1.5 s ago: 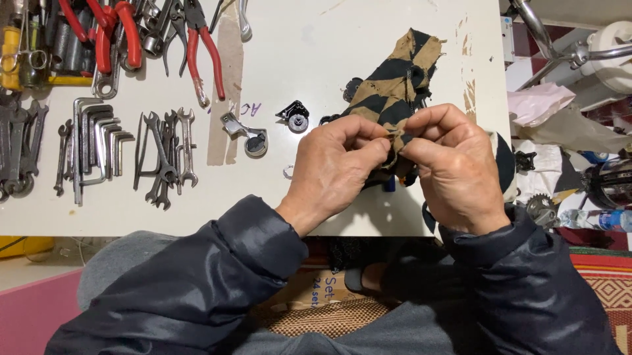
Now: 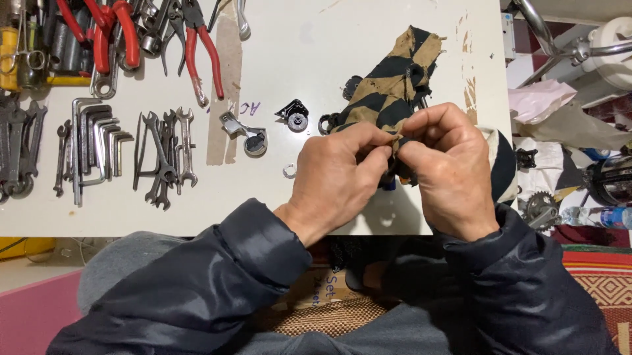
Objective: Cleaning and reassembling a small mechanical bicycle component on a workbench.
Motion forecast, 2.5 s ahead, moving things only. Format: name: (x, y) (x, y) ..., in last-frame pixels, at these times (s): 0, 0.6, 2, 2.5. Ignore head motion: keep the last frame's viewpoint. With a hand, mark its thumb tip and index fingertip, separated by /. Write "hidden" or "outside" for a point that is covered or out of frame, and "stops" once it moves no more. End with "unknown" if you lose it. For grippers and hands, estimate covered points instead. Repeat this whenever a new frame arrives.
tan and black striped rag: (391, 89) (394, 87) (453, 109) (452, 110)
small dark metal ring: hidden (387, 132) (276, 179) hidden
left hand: (385, 149)/(395, 143) (385, 138)/(384, 133) (271, 171)/(273, 173) (292, 162)/(279, 178)
right hand: (404, 149)/(408, 128) (404, 142)/(412, 119) (532, 104)/(549, 84) (536, 106)/(553, 83)

